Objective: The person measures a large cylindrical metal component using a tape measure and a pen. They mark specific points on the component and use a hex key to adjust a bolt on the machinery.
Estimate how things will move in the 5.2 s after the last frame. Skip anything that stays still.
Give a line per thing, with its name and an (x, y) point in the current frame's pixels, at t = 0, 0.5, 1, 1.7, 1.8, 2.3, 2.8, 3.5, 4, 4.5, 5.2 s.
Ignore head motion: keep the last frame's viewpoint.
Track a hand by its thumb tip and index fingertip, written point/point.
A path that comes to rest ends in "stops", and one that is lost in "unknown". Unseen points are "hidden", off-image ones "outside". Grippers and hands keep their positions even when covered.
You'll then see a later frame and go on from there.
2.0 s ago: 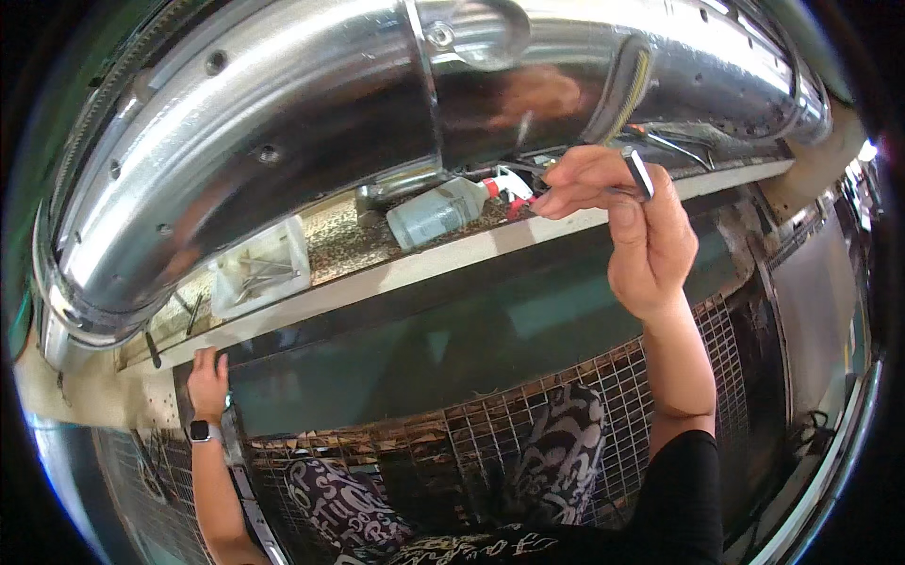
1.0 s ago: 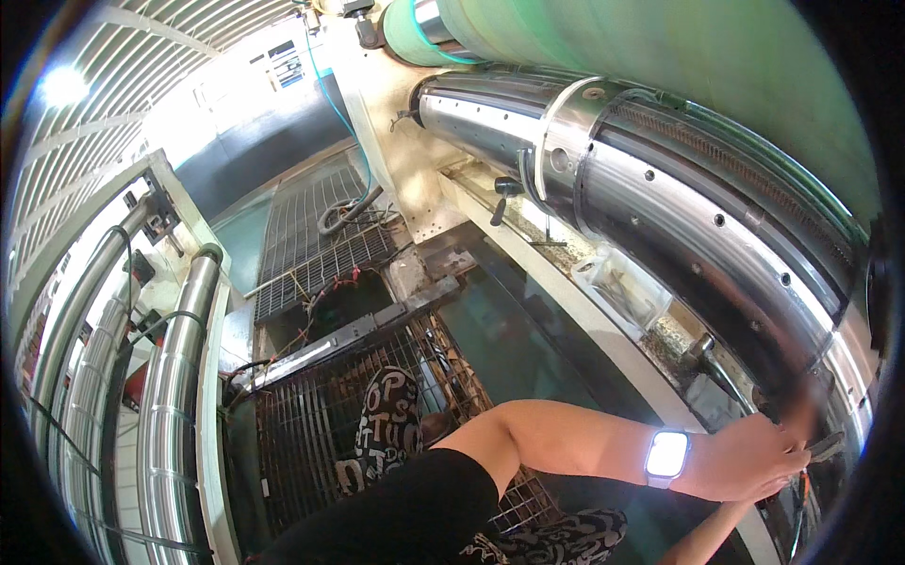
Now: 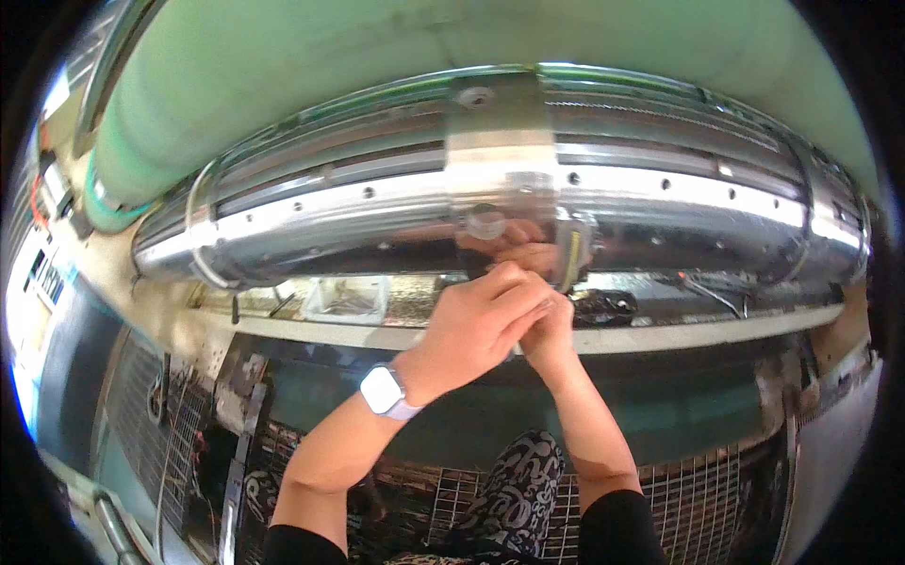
silver hex key: (504, 280) (481, 287) (502, 291) (459, 309) (459, 304) (457, 299) (470, 302) (464, 316) (465, 323) (515, 311) (500, 337)
teal tape measure: (512, 350) (474, 343) (484, 346) (471, 355) (469, 354) (448, 357) (427, 360) (405, 361) (404, 380) hidden hidden
left hand: (539, 315)/(540, 298) (470, 294)/(480, 270) (505, 292)/(518, 280) (476, 315)/(494, 284) (473, 313)/(487, 279) (461, 306)/(451, 288) (487, 324)/(452, 302) (446, 322)/(425, 315) (435, 337)/(426, 344) (432, 352)/(425, 336) (424, 341)/(417, 317)
right hand: (507, 299)/(499, 283) (490, 298)/(497, 285) (486, 294)/(493, 286) (471, 297)/(484, 282) (472, 296)/(485, 284) (471, 299)/(485, 287) (485, 333)/(479, 294) (467, 351)/(471, 319) (468, 349)/(479, 318) (494, 339)/(503, 295) (480, 349)/(494, 306)

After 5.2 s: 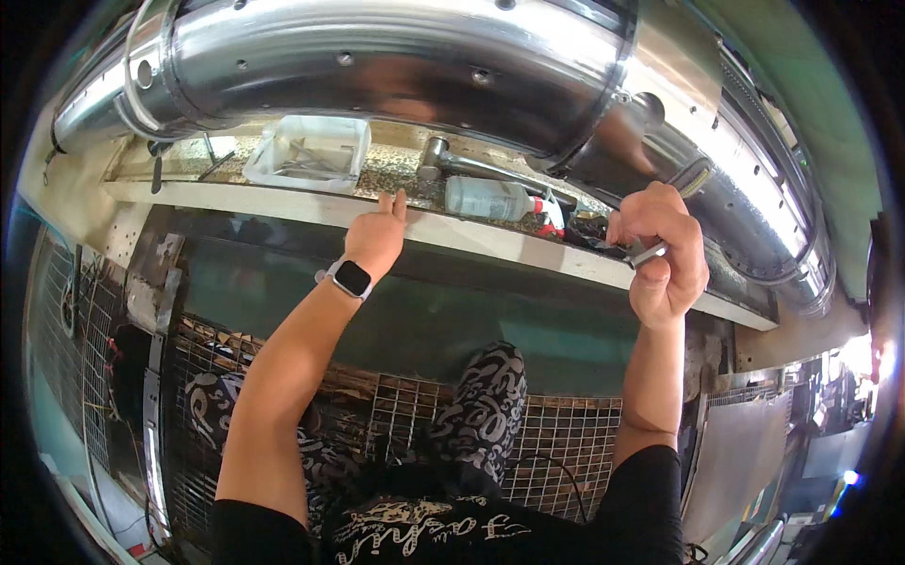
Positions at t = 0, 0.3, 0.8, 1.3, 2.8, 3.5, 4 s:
silver hex key: (646, 254) (616, 197) (628, 195) (623, 174) (537, 200) hidden hidden
left hand: (401, 224)/(398, 193) (392, 229)/(397, 193) (395, 228)/(396, 200) (396, 229)/(397, 205) (391, 235)/(394, 200) (426, 212)/(423, 194) (625, 455)/(601, 444)
right hand: (629, 264)/(628, 213) (604, 201)/(602, 184) (639, 168)/(610, 157) (598, 165)/(610, 175) (529, 227)/(569, 207) (383, 211)/(407, 195) (616, 498)/(601, 490)

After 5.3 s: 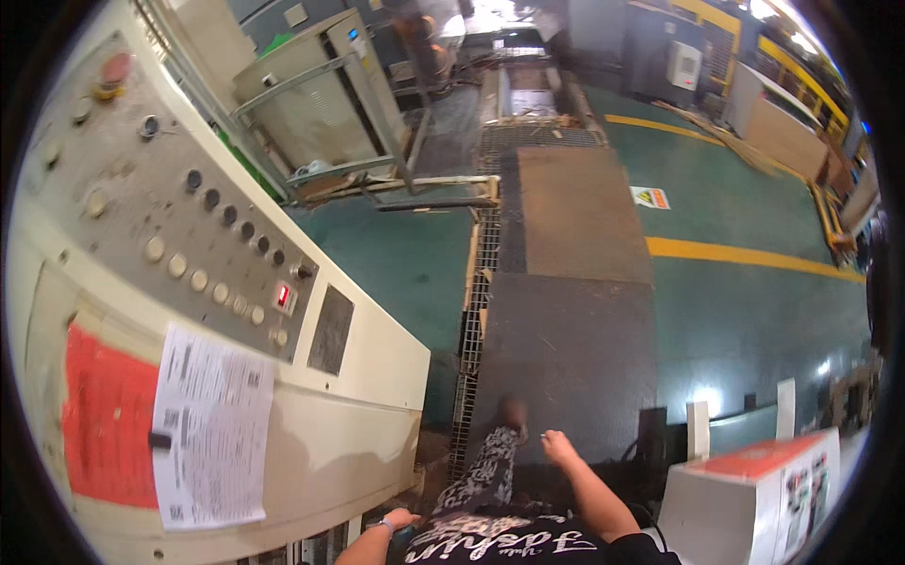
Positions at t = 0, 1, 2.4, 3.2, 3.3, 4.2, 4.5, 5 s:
silver hex key: hidden (457, 187) hidden (315, 168) (318, 163) (292, 181) hidden hidden
teal tape measure: hidden (411, 288) (313, 238) (323, 221) (316, 224) hidden hidden hidden
left hand: (421, 518)/(408, 520) (410, 266)/(408, 279) (312, 239)/(313, 245) (325, 229)/(328, 233) (318, 231)/(321, 235) (299, 202)/(303, 207) (305, 202)/(311, 207) (346, 210)/(354, 212)
right hand: (540, 438)/(546, 439) (454, 189)/(463, 191) (326, 176)/(330, 176) (315, 168)/(316, 166) (316, 164)/(319, 161) (289, 189)/(290, 190) (279, 181)/(282, 179) (288, 197)/(291, 195)

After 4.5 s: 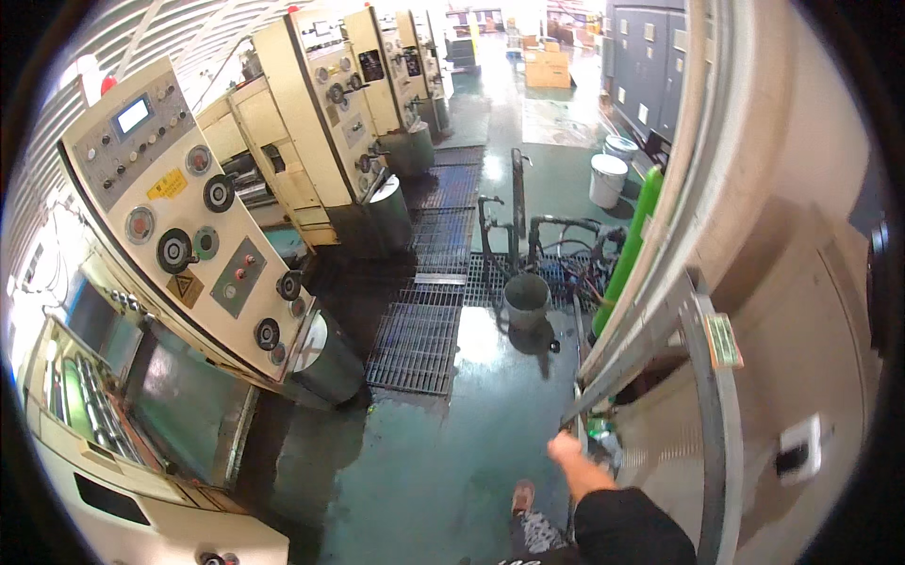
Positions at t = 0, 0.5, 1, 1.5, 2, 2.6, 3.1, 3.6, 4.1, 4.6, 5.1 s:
right hand: (550, 441)/(564, 435) (497, 489)/(511, 486) outside outside outside outside outside outside outside outside (146, 558)/(147, 555)

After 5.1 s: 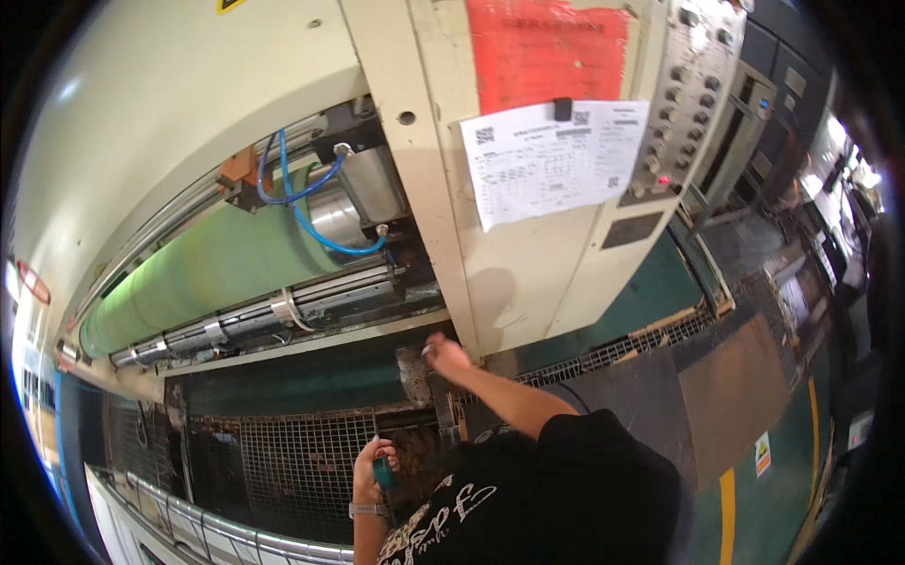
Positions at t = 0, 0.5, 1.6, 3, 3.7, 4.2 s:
silver hex key: (427, 349) (545, 225) hidden hidden (222, 364) (187, 356)
teal tape measure: (383, 473) (406, 481) (282, 457) hidden (226, 346) (225, 344)
left hand: (374, 437)/(386, 443) (402, 445)/(415, 454) (268, 426)/(281, 427) (213, 380)/(213, 381) (230, 352)/(227, 351) (229, 349)/(226, 348)
right hand: (430, 353)/(430, 342) (547, 231)/(559, 200) (268, 433)/(270, 437) (243, 367)/(247, 364) (222, 364)/(225, 365) (188, 358)/(189, 358)

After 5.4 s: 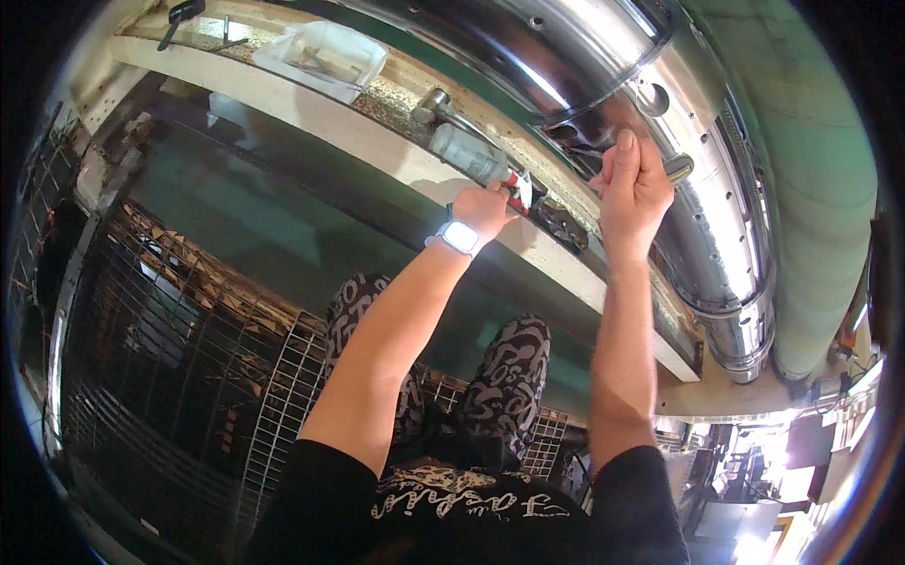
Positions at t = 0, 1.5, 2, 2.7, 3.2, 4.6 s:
silver hex key: (591, 151) (588, 119) (601, 135) (569, 169) (573, 165) (548, 161)
right hand: (625, 136)/(611, 163) (609, 101)/(600, 126) (585, 153)/(583, 139) (573, 183)/(562, 209) (576, 181)/(570, 207) (547, 150)/(503, 155)

